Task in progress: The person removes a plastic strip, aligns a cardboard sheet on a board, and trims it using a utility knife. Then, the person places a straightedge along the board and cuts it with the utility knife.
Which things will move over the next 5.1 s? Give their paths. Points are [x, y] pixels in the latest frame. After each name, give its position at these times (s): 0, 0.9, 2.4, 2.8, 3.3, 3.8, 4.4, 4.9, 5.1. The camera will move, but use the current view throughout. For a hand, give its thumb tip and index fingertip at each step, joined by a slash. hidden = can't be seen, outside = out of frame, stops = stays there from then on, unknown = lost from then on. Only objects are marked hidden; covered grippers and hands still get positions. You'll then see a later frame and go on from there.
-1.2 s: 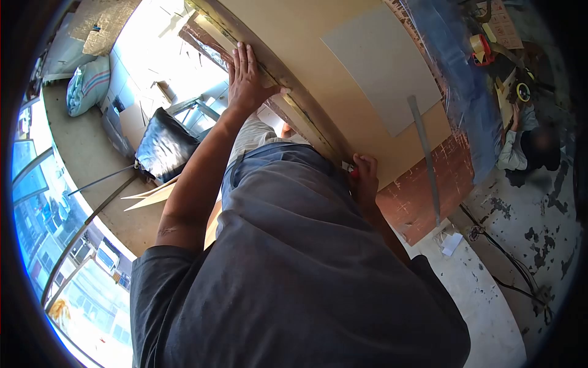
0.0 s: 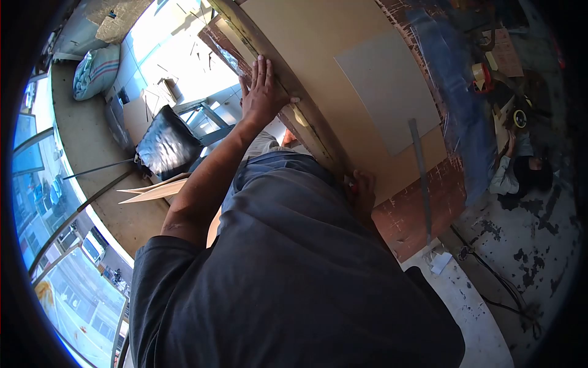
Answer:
red utility knife: [351, 183] [350, 181] [351, 184] [353, 185] [363, 157] [262, 18] [244, 12] [281, 54] [312, 99]
right hand: [343, 185]/[356, 171] [344, 184]/[356, 172] [345, 183]/[357, 171] [344, 185]/[356, 172] [349, 155]/[358, 148] [253, 20]/[269, 22] [237, 15]/[252, 21] [273, 60]/[287, 63] [306, 103]/[319, 104]

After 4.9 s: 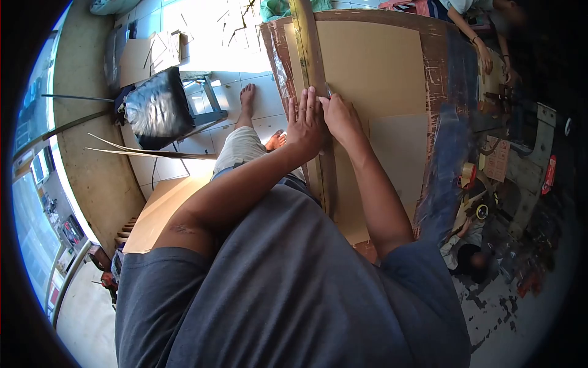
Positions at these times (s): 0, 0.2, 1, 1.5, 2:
red utility knife: [331, 94] [335, 148] [356, 140] [322, 28] [320, 30]
right hand: [323, 97]/[330, 104] [330, 151]/[338, 154] [350, 143]/[354, 153] [315, 29]/[323, 43] [312, 32]/[320, 44]

